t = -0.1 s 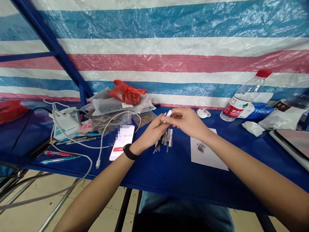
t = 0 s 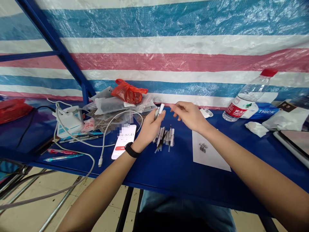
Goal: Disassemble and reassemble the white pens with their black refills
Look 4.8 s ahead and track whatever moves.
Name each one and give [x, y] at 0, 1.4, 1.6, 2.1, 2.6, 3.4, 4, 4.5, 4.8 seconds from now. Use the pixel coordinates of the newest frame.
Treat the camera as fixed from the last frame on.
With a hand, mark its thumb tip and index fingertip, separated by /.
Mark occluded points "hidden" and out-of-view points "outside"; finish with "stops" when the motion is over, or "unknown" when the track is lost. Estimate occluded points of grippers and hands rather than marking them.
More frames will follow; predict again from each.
white pen: [160, 111] [168, 120] [185, 134] [186, 136] [185, 138] [186, 135] [177, 129] [183, 133] [183, 146]
black pen refill: hidden [183, 120] [209, 114] [200, 129] [193, 131] [197, 125] [180, 116] [189, 123] [195, 132]
grey pen grip section: hidden hidden hidden hidden hidden [229, 109] [215, 133] [212, 139] [235, 120]
left hand: [165, 112]/[159, 119] [175, 120]/[167, 130] [191, 139]/[182, 149] [191, 140]/[182, 150] [195, 142]/[182, 153] [197, 137]/[180, 148] [187, 129]/[186, 133] [188, 131]/[188, 143] [194, 136]/[181, 154]
right hand: [166, 110]/[169, 117] [187, 106]/[189, 105] [225, 101]/[232, 103] [207, 123]/[212, 122] [195, 126]/[195, 127] [236, 102]/[236, 109] [204, 137]/[208, 139] [206, 145]/[208, 147] [215, 120]/[214, 124]

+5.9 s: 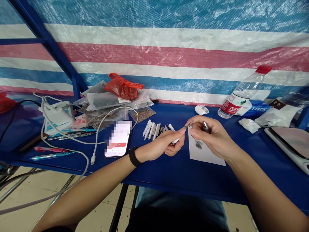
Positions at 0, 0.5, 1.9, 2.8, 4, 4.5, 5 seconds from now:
white pen: [177, 139] [181, 136] [183, 128] [180, 128] [196, 120] [183, 143] [183, 143]
grey pen grip section: [206, 126] [214, 121] [189, 126] hidden hidden hidden hidden
left hand: [187, 129]/[175, 148] [190, 132]/[174, 148] [180, 133]/[176, 134] [178, 132]/[175, 132] [177, 128]/[178, 125] [175, 133]/[171, 134] [172, 135]/[169, 137]
right hand: [186, 130]/[186, 129] [215, 101]/[210, 115] [191, 114]/[188, 129] [182, 123]/[184, 127] [205, 104]/[208, 113] [182, 122]/[186, 121] [189, 120]/[191, 126]

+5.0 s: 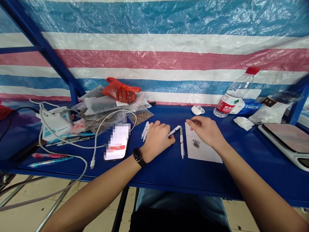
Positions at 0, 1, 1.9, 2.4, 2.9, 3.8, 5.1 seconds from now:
white pen: [174, 131] [169, 119] [156, 114] [158, 116] [159, 117] [171, 127] [175, 131]
black pen refill: hidden hidden hidden hidden hidden [189, 117] [186, 124]
left hand: [170, 136]/[167, 138] [175, 127]/[173, 127] [159, 124]/[157, 124] [165, 117]/[160, 128] [165, 118]/[161, 129] [175, 129]/[167, 140] [180, 131]/[175, 136]
right hand: [186, 120]/[188, 126] [193, 141]/[197, 144] [182, 129]/[180, 129] [168, 126]/[173, 128] [156, 125]/[166, 122] [203, 108]/[209, 110] [191, 111]/[183, 115]

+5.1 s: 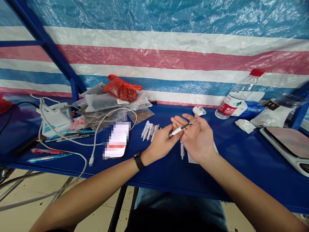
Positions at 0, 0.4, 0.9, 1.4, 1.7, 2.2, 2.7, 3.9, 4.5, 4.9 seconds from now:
white pen: [176, 131] [171, 128] [164, 121] [171, 126] [179, 129] [177, 129] [179, 131] [153, 111] [165, 116] [177, 134]
black pen refill: [187, 124] [181, 117] [168, 108] [179, 114] [190, 122] [187, 121] [186, 126] [158, 97] [169, 104] [187, 126]
grey pen grip section: hidden hidden hidden hidden hidden hidden hidden hidden [174, 120] [206, 112]
left hand: [181, 131]/[176, 136] [179, 131]/[179, 136] [178, 125]/[171, 130] [184, 128]/[180, 140] [186, 129]/[181, 148] [186, 128]/[178, 147] [187, 130]/[178, 149] [159, 106]/[158, 122] [170, 114]/[172, 120] [183, 134]/[185, 134]
right hand: [193, 112]/[184, 115] [192, 116]/[180, 114] [175, 128]/[169, 124] [184, 117]/[184, 120] [202, 109]/[205, 111] [196, 114]/[197, 115] [189, 119]/[191, 124] [169, 128]/[169, 128] [170, 115]/[172, 118] [210, 105]/[213, 111]

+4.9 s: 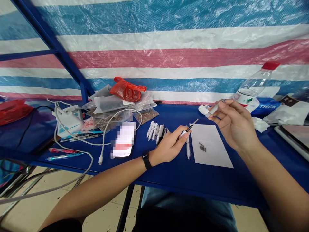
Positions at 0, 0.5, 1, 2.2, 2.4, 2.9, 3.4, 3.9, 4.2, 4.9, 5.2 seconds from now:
white pen: [182, 134] [184, 135] [183, 132] [187, 131] [181, 130] [184, 131] [182, 142] stops
grey pen grip section: [213, 110] [203, 117] [190, 126] hidden hidden hidden hidden hidden hidden hidden hidden
left hand: [189, 134]/[191, 133] [191, 135]/[192, 135] [186, 134]/[183, 136] [187, 134]/[185, 134] [184, 132]/[182, 134] [186, 133]/[176, 143] [176, 125]/[174, 130] [168, 130]/[163, 134] [166, 133]/[163, 136] [166, 119]/[161, 123] [164, 117]/[161, 122]
right hand: [216, 104]/[220, 110] [204, 114]/[205, 114] [191, 124]/[189, 123] [192, 117]/[198, 138] [187, 124]/[190, 131] [200, 109]/[199, 128] [200, 112]/[201, 121] [193, 123]/[197, 129] [186, 128]/[189, 134] [166, 137]/[168, 141] [163, 133]/[167, 140]

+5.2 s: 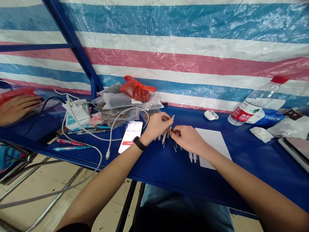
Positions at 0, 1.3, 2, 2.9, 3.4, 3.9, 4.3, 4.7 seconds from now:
white pen: [195, 157] [195, 157] [195, 157] [195, 157] [190, 145] stops
white pen: [191, 157] [191, 157] [191, 157] [191, 157] [187, 145] stops
white pen barrel: [171, 119] [172, 124] [182, 137] [185, 141] stops
left hand: [174, 118]/[170, 123] [193, 127]/[180, 132] [205, 145]/[187, 148] [208, 146]/[185, 149] [204, 143]/[187, 150] [204, 143]/[186, 149] [202, 141]/[183, 148] [208, 147]/[188, 153]
right hand: [171, 134]/[174, 141] [204, 129]/[203, 134] [204, 147]/[206, 151] [197, 153]/[198, 155] [193, 155]/[195, 153] [189, 155]/[191, 152] [194, 151]/[191, 153] [196, 147]/[194, 146]

